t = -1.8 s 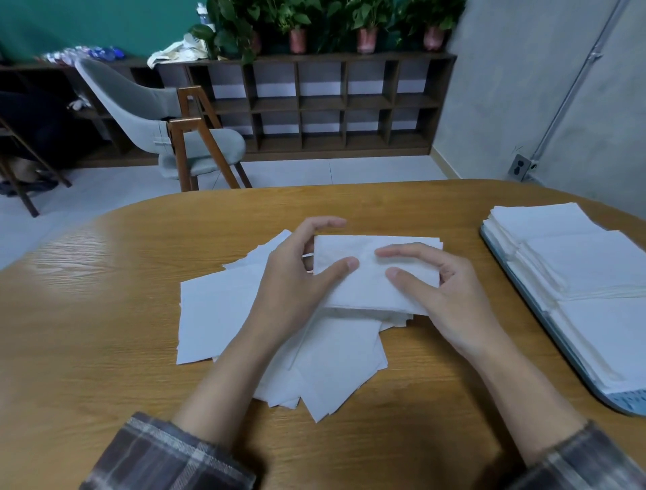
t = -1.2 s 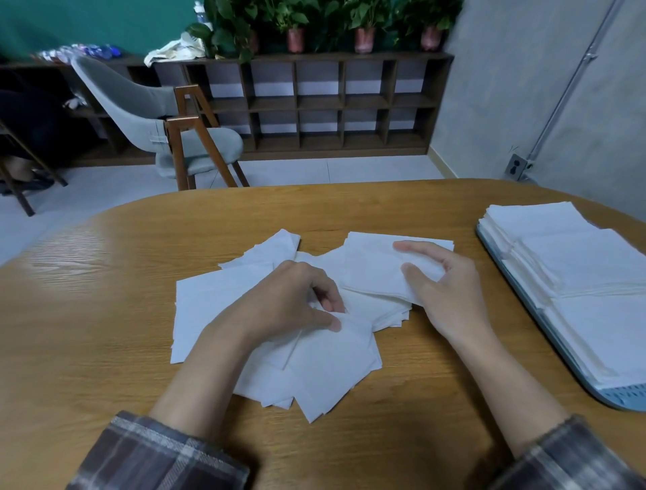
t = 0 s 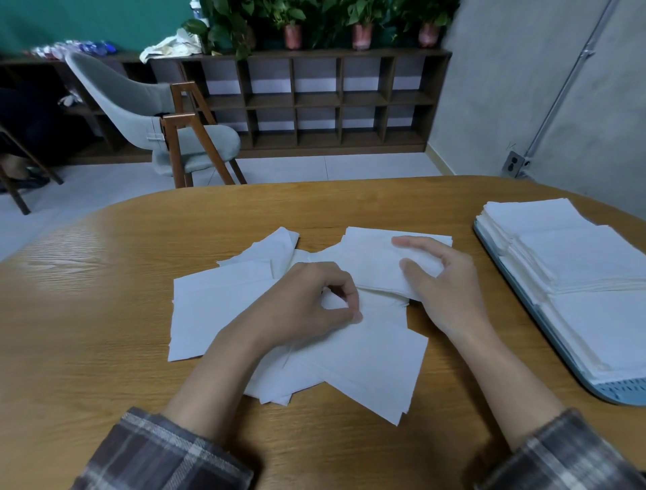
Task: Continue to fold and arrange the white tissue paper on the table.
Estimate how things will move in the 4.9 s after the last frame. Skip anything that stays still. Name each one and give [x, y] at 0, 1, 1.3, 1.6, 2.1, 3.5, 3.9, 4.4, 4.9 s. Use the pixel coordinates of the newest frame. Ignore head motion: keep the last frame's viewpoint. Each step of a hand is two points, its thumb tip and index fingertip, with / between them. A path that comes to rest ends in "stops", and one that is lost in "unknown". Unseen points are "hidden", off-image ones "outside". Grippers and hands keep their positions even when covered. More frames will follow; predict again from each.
stack of white tissues: [392, 263] [367, 281] [372, 280] [371, 272] [406, 253] [400, 252] [400, 253] [403, 254] [366, 277]
white tissue sheet: [365, 359] [364, 280] [372, 280] hidden hidden hidden hidden hidden hidden
white tissue sheet: hidden hidden hidden [363, 330] [363, 330] [363, 306] [370, 329] [364, 278] [366, 277]
left hand: [358, 316]/[353, 311] [345, 257]/[341, 255] [346, 252]/[340, 236] [346, 252]/[334, 224] [335, 297]/[365, 289] [349, 295]/[357, 293] [359, 324]/[366, 317] [344, 256]/[354, 250] [346, 257]/[337, 223]
right hand: [408, 260]/[394, 240] [377, 263]/[381, 224] [381, 261]/[399, 210] [383, 267]/[375, 253] [420, 252]/[407, 235] [416, 251]/[403, 234] [415, 251]/[402, 234] [385, 258]/[372, 264] [384, 260]/[379, 245]

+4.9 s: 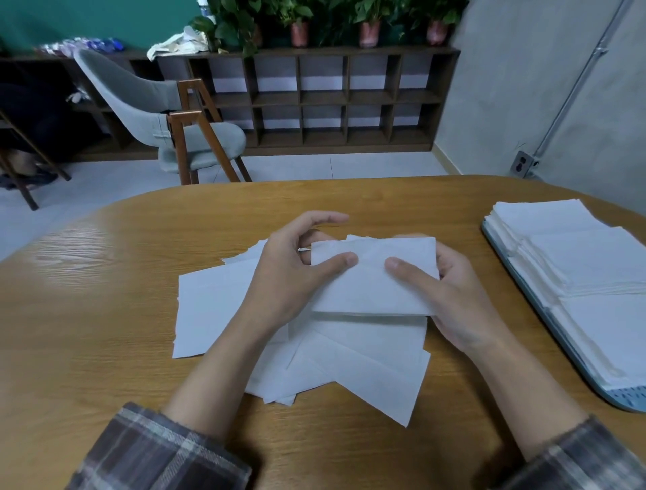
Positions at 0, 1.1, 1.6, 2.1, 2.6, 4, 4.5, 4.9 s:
stack of white tissues: [373, 277] [409, 255] [401, 246] [373, 278] [379, 273] [399, 261] [392, 246] [370, 283]
white tissue sheet: [371, 341] [371, 341] [381, 300] [371, 278] hidden hidden hidden hidden
white tissue sheet: hidden [379, 375] [379, 375] [379, 375] [379, 375] [376, 361] [377, 292] [365, 281]
left hand: [353, 256]/[344, 222] [364, 310]/[364, 270] [356, 264]/[358, 265] [346, 243]/[347, 244] [367, 261]/[355, 220] [371, 326]/[370, 316] [359, 265]/[352, 262] [356, 260]/[348, 244]
right hand: [392, 260]/[387, 244] [422, 253]/[415, 233] [423, 229]/[404, 237] [383, 266]/[387, 222] [396, 252]/[422, 200] [411, 258]/[404, 241] [433, 225]/[388, 246] [379, 275]/[379, 231]

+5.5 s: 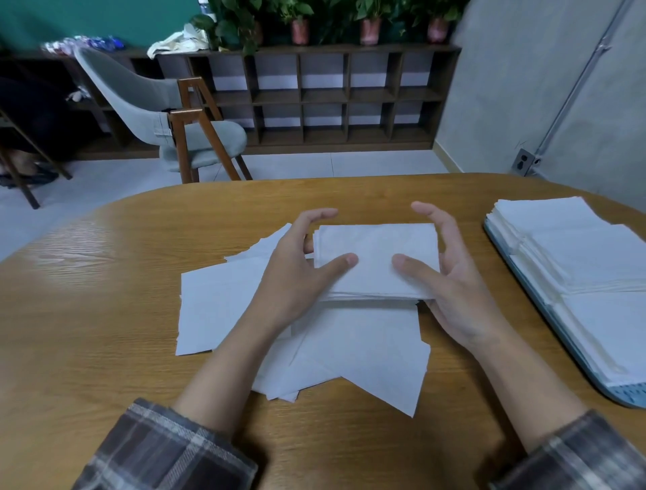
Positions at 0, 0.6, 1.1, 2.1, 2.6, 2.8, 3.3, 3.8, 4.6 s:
stack of white tissues: [376, 262] [397, 257] [390, 257] [384, 261] [399, 256] [402, 255] [389, 248] [382, 277] [373, 263]
white tissue sheet: [381, 364] [381, 364] [383, 331] [384, 262] hidden hidden hidden hidden hidden
white tissue sheet: hidden hidden hidden [374, 337] [374, 337] [374, 337] [376, 291] [370, 284] hidden
left hand: [358, 254]/[343, 211] [374, 333]/[376, 304] [377, 310]/[368, 302] [360, 242]/[343, 217] [365, 291]/[355, 253] [368, 322]/[363, 299] [366, 273]/[361, 274] [357, 259]/[349, 256] [354, 249]/[341, 212]
right hand: [396, 258]/[411, 207] [408, 259]/[404, 238] [406, 246]/[395, 241] [403, 258]/[430, 194] [413, 260]/[404, 233] [417, 259]/[409, 230] [406, 240]/[382, 253] [384, 270]/[385, 220] [395, 263]/[384, 233]

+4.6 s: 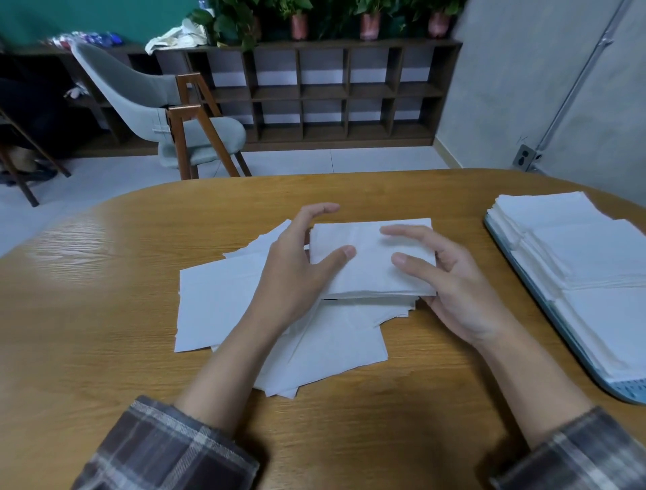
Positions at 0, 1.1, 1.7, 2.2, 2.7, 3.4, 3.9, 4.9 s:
stack of white tissues: [372, 259] [407, 246] [413, 250] [378, 271] [389, 258] [387, 252] [398, 250] [406, 246]
white tissue sheet: [358, 312] [374, 259] [374, 257] [372, 268] hidden hidden hidden hidden
white tissue sheet: hidden hidden hidden hidden hidden [365, 309] [365, 309] [377, 266]
left hand: [353, 245]/[340, 207] [362, 249]/[364, 257] [358, 253]/[350, 228] [355, 249]/[344, 223] [359, 229]/[337, 203] [368, 250]/[331, 188] [391, 329]/[382, 307] [360, 239]/[362, 247]
right hand: [395, 259]/[383, 228] [418, 252]/[400, 240] [411, 237]/[406, 240] [393, 252]/[389, 225] [409, 241]/[425, 191] [397, 257]/[391, 235] [409, 254]/[404, 231] [407, 241]/[387, 245]

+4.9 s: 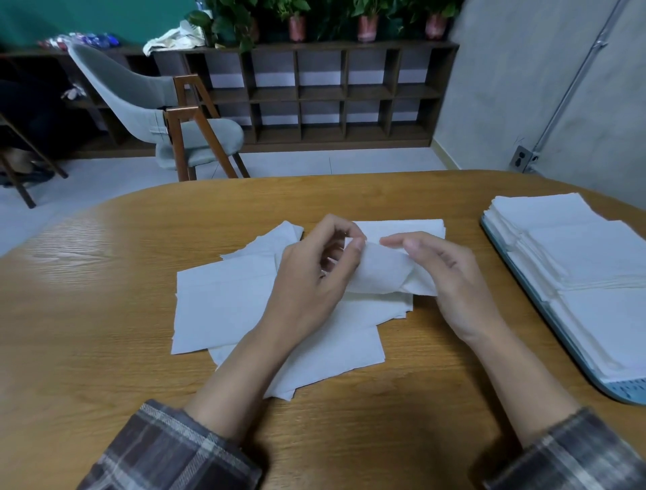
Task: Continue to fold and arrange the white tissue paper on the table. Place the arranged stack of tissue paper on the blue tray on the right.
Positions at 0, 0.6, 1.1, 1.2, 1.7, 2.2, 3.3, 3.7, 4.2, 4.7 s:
stack of white tissues: [402, 248] [419, 246] [377, 269] [374, 270] [386, 261] [413, 297] [517, 221] [559, 190] [545, 207] [547, 209]
left hand: [356, 241]/[358, 248] [361, 255]/[352, 219] [348, 243]/[336, 212] [350, 247]/[338, 215] [349, 232]/[333, 210] [409, 303]/[388, 238] [498, 222]/[500, 204] [540, 192]/[538, 176] [528, 207]/[528, 196] [568, 215]/[541, 187]
right hand: [403, 242]/[383, 246] [414, 236]/[408, 231] [394, 255]/[386, 230] [393, 257]/[384, 229] [405, 248]/[422, 194] [415, 306]/[455, 227] [569, 227]/[566, 194] [600, 190]/[603, 165] [585, 207]/[581, 188] [591, 208]/[580, 179]

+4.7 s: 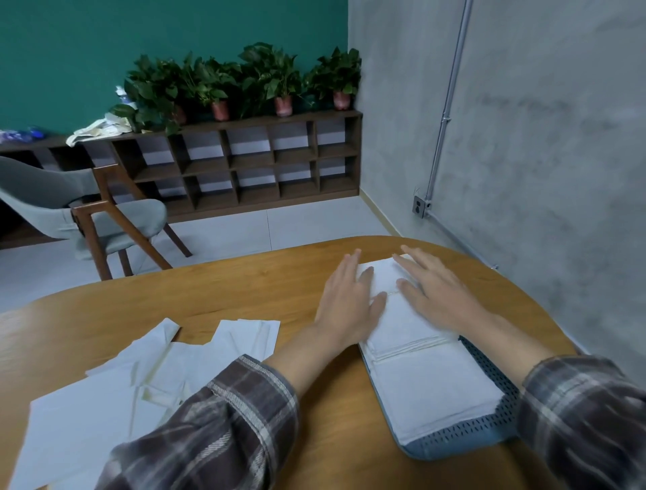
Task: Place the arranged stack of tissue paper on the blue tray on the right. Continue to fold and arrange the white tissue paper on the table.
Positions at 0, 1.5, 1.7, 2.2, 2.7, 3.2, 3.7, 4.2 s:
white tissue sheet: hidden hidden hidden [173, 395] [166, 403] [142, 390] [208, 357] [205, 347]
white tissue sheet: [76, 422] [76, 422] [76, 422] [76, 422] [76, 422] [76, 422] [76, 422] [131, 379]
left hand: [381, 289]/[368, 264] [187, 369]/[184, 324] [139, 429]/[137, 385] [161, 415]/[152, 379] [144, 405]/[150, 400] [124, 384]/[111, 360] [145, 409]/[143, 367] [119, 384]/[125, 381]
right hand: [401, 280]/[396, 254] [232, 358]/[229, 318] [186, 390]/[181, 356] [207, 386]/[199, 364] [172, 405]/[165, 394] [166, 393]/[188, 346] [216, 355]/[205, 349] [218, 356]/[199, 342]

